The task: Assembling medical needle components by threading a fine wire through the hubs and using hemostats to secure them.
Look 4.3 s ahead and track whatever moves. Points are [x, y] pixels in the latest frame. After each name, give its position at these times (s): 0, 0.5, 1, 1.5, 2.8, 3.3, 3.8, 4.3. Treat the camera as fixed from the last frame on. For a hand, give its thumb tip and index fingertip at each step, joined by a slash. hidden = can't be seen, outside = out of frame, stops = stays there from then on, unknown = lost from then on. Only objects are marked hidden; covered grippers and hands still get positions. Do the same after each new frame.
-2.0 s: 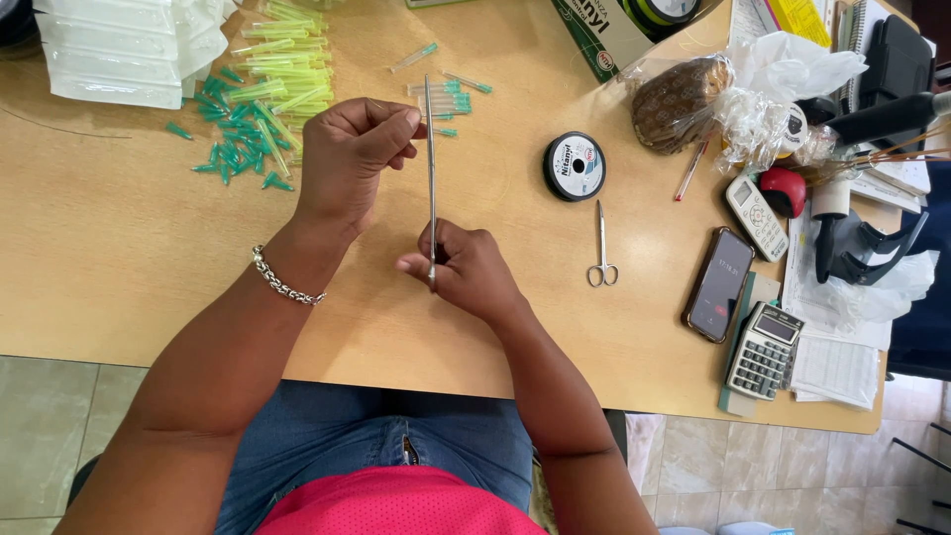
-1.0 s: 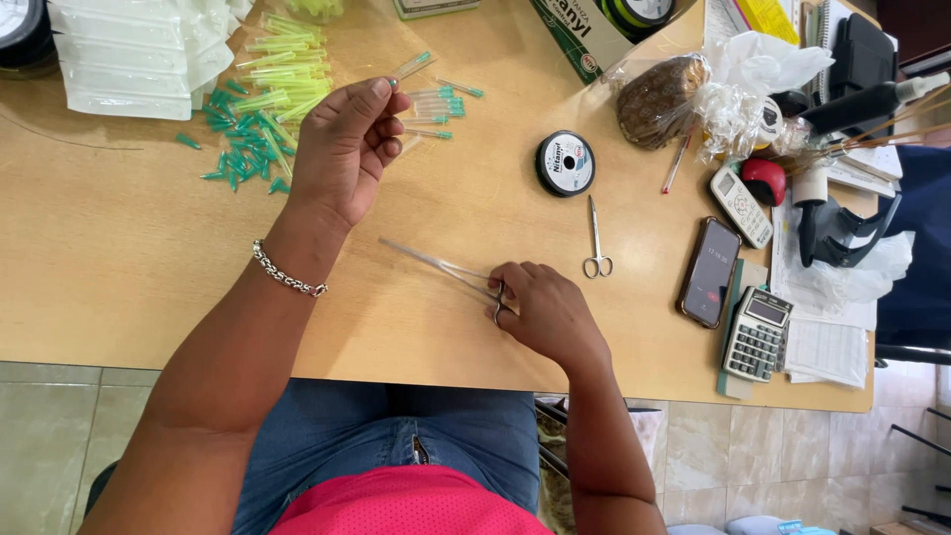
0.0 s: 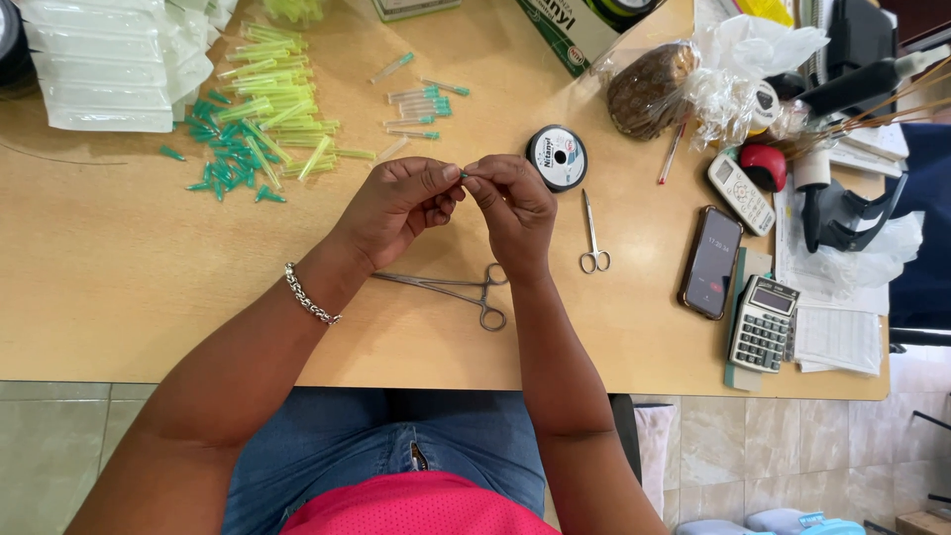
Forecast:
green plastic needle hub: [462, 175] [360, 86] [295, 87] [240, 88] stops
thin metal needle with fine thread: [465, 174] hidden hidden hidden hidden [453, 182] [461, 193] [464, 199]
left hand: [455, 167]/[457, 182] [348, 89]/[355, 94] [171, 27]/[159, 63] [223, 94]/[227, 70] [442, 180]/[433, 186] [448, 181]/[446, 180] [459, 198]/[458, 197] [461, 208]/[459, 202]
right hand: [468, 178]/[474, 172] [696, 176]/[698, 160] [676, 160]/[674, 169] [570, 150]/[569, 152] [459, 197]/[468, 176] [465, 187]/[456, 176] [486, 177]/[471, 174] [478, 181]/[473, 188]

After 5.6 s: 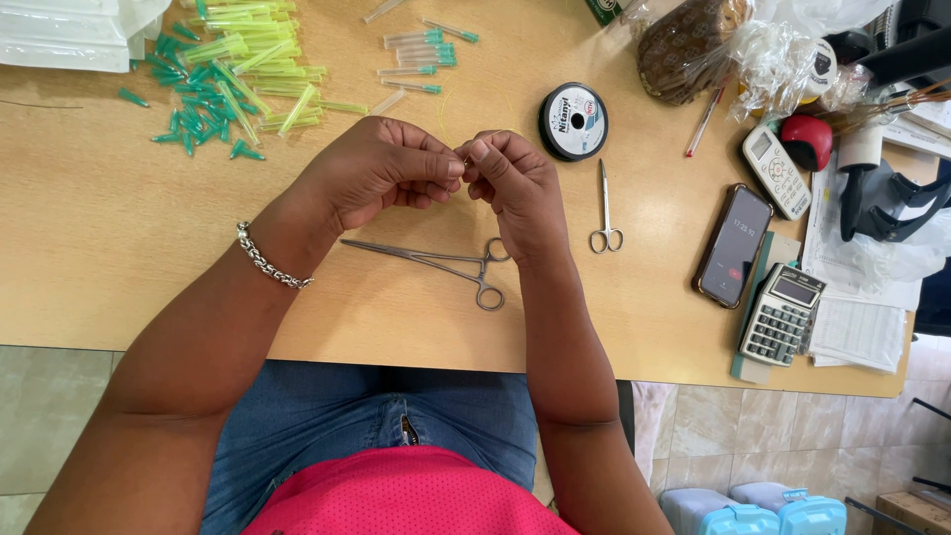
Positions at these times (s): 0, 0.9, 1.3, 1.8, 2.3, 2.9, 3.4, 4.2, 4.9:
steel hemostat forceps: [429, 260] [429, 260] [429, 260] [429, 260] [429, 260] [440, 262] [505, 258] [471, 205] [479, 206]
thin metal needle with fine thread: [464, 163] [461, 154] [463, 165] [458, 171] [449, 147] [442, 115] [437, 105] [474, 158] [480, 165]
left hand: [460, 173]/[457, 167] [459, 161]/[439, 130] [463, 167]/[452, 160] [455, 183]/[455, 174] [442, 163]/[444, 155] [438, 132]/[433, 137] [435, 120]/[433, 114] [460, 173]/[463, 165] [465, 181]/[472, 171]
right hand: [476, 142]/[473, 156] [467, 159]/[463, 159] [472, 159]/[477, 162] [459, 165]/[468, 166] [474, 193]/[478, 164] [503, 302]/[496, 251] [473, 341]/[493, 294] [523, 317]/[430, 276] [532, 318]/[440, 282]

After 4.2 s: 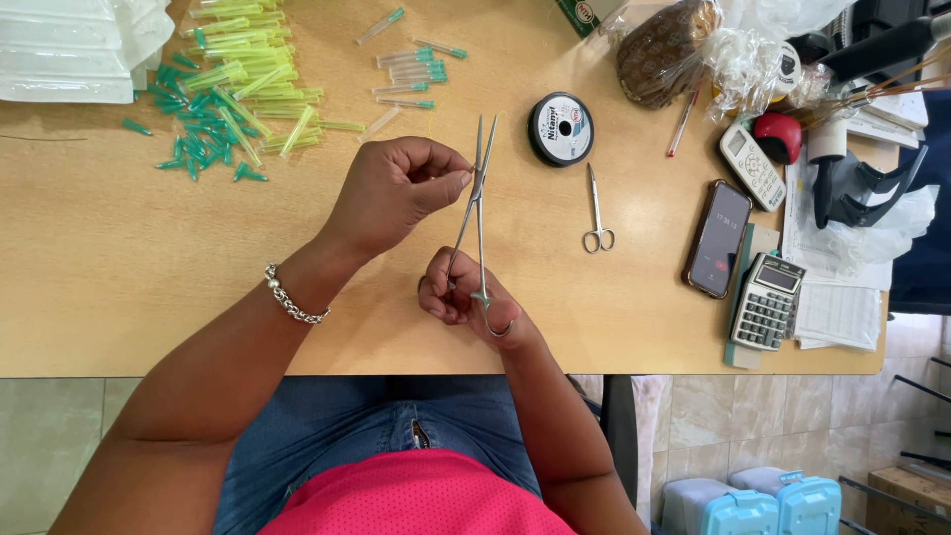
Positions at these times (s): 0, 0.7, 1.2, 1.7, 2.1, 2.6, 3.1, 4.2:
steel hemostat forceps: [474, 215] [481, 216] [483, 214] [482, 215] [483, 215] [457, 240] [472, 223] [461, 174]
thin metal needle with fine thread: [474, 171] [480, 177] [481, 178] [481, 177] [478, 179] [442, 125] [466, 157] [437, 115]
left hand: [462, 185]/[463, 178] [467, 193]/[473, 183] [464, 192]/[473, 179] [462, 192]/[473, 178] [465, 188]/[469, 183] [439, 142]/[444, 134] [461, 172]/[464, 164] [435, 137]/[437, 128]
right hand: [530, 319]/[436, 285] [539, 320]/[446, 291] [531, 320]/[451, 298] [493, 311]/[466, 311] [509, 309]/[452, 307] [512, 344]/[427, 318] [530, 322]/[432, 303] [524, 246]/[441, 265]

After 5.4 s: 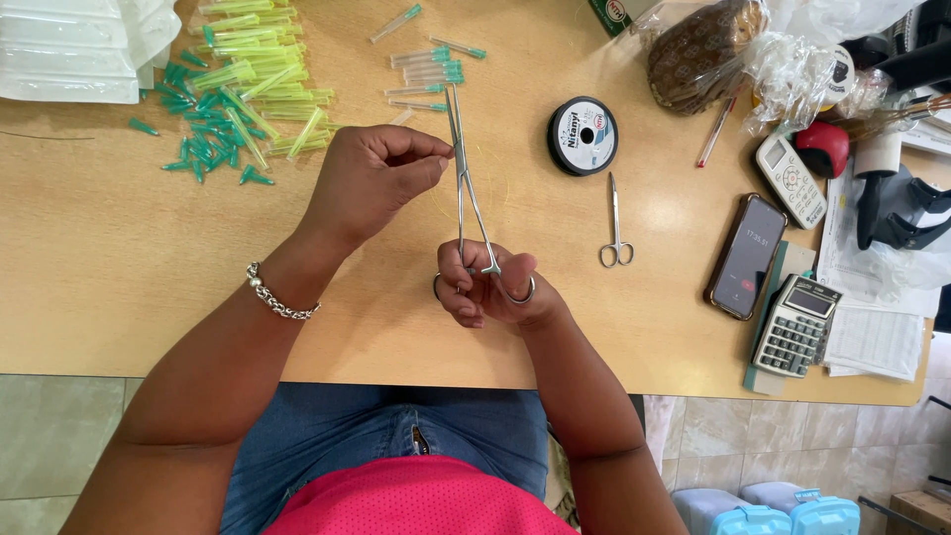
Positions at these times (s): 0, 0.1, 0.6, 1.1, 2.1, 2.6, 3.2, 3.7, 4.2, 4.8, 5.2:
steel hemostat forceps: [465, 187] [466, 188] [466, 189] [466, 187] [467, 188] [468, 189] [470, 192] [461, 296] [479, 277] stops
thin metal needle with fine thread: [452, 155] [453, 154] [454, 153] [454, 154] [454, 153] [455, 153] [457, 153] [402, 100] [428, 137] [455, 175] [458, 174]
left hand: [441, 168]/[451, 156] [439, 168]/[451, 157] [439, 169]/[450, 153] [437, 173]/[449, 155] [440, 172]/[453, 146] [436, 174]/[452, 147] [434, 174]/[450, 151] [385, 114]/[394, 105] [427, 159]/[435, 133] [445, 183]/[451, 172] [454, 188]/[452, 176]
right hand: [544, 258]/[463, 284] [541, 258]/[465, 284] [537, 256]/[470, 286] [536, 255]/[472, 287] [534, 253]/[479, 288] [545, 252]/[479, 289] [555, 257]/[471, 290] [509, 344]/[512, 304] [495, 182]/[484, 171] [462, 164]/[459, 167] [462, 163]/[460, 164]

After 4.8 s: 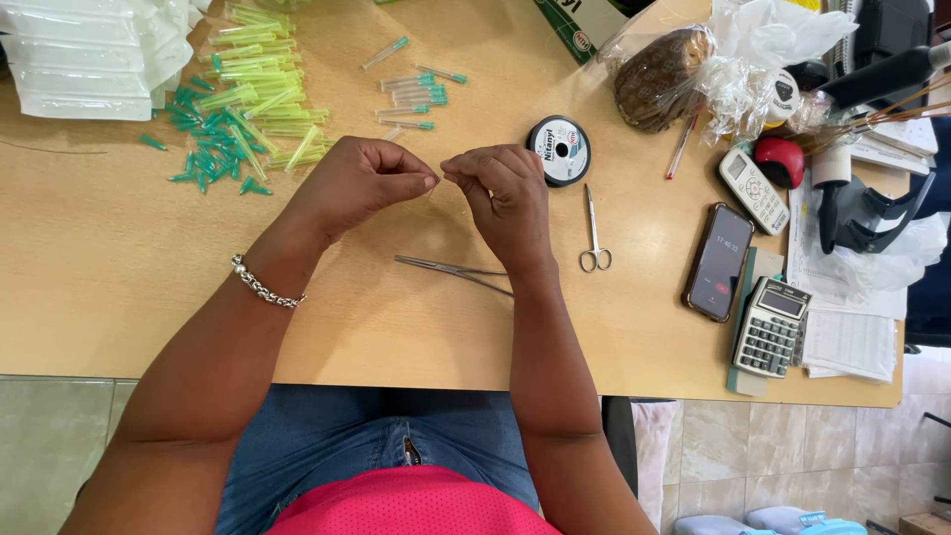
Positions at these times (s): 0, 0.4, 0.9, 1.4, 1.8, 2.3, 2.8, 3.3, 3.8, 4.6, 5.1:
left hand: [432, 185]/[438, 177] [440, 190]/[439, 181] [429, 197]/[434, 195] [429, 164]/[434, 159] [434, 166]/[437, 151] [430, 158]/[435, 136] [433, 164]/[440, 139] [439, 174]/[447, 153] [440, 171]/[445, 147] [439, 169]/[441, 159] [440, 180]/[441, 163]
right hand: [447, 168]/[445, 171] [447, 167]/[445, 167] [454, 165]/[451, 172] [447, 167]/[446, 164] [438, 179]/[434, 181] [437, 184]/[434, 184] [441, 187]/[437, 184] [451, 179]/[450, 177] [452, 179]/[448, 180] [443, 172]/[444, 166] [450, 177]/[442, 170]

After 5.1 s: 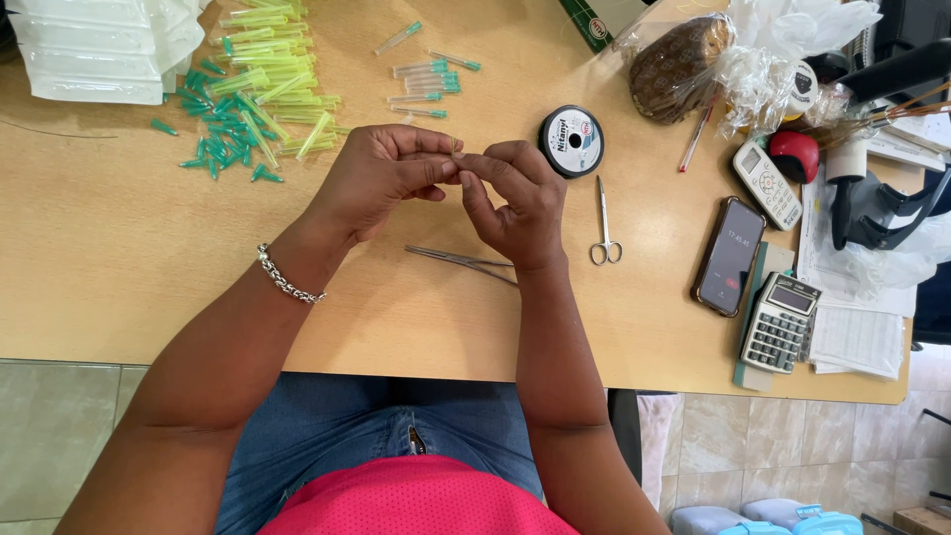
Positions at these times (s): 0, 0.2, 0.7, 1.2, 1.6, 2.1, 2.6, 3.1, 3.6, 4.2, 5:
thin metal needle with fine thread: [455, 159] [458, 167] [451, 192] [454, 173] [460, 163] [458, 166] [448, 171] [446, 170] [455, 160] [466, 149] [463, 152]
clear plastic needle cap: hidden hidden hidden hidden hidden [399, 127] [399, 127] [399, 127] [399, 127] [438, 147] [444, 151]
left hand: [456, 170]/[456, 152] [456, 181]/[455, 162] [447, 213]/[440, 164] [452, 188]/[456, 156] [455, 172]/[456, 160] [444, 173]/[446, 170] [441, 174]/[441, 175] [441, 178]/[441, 169] [373, 127]/[355, 120] [433, 150]/[447, 139] [438, 155]/[455, 144]
right hand: [467, 167]/[459, 160] [464, 168]/[470, 155] [450, 201]/[449, 178] [462, 164]/[463, 167] [469, 160]/[469, 161] [415, 202]/[447, 121] [444, 181]/[443, 152] [451, 167]/[448, 164] [464, 161]/[460, 158] [476, 149]/[473, 148] [475, 148]/[471, 146]

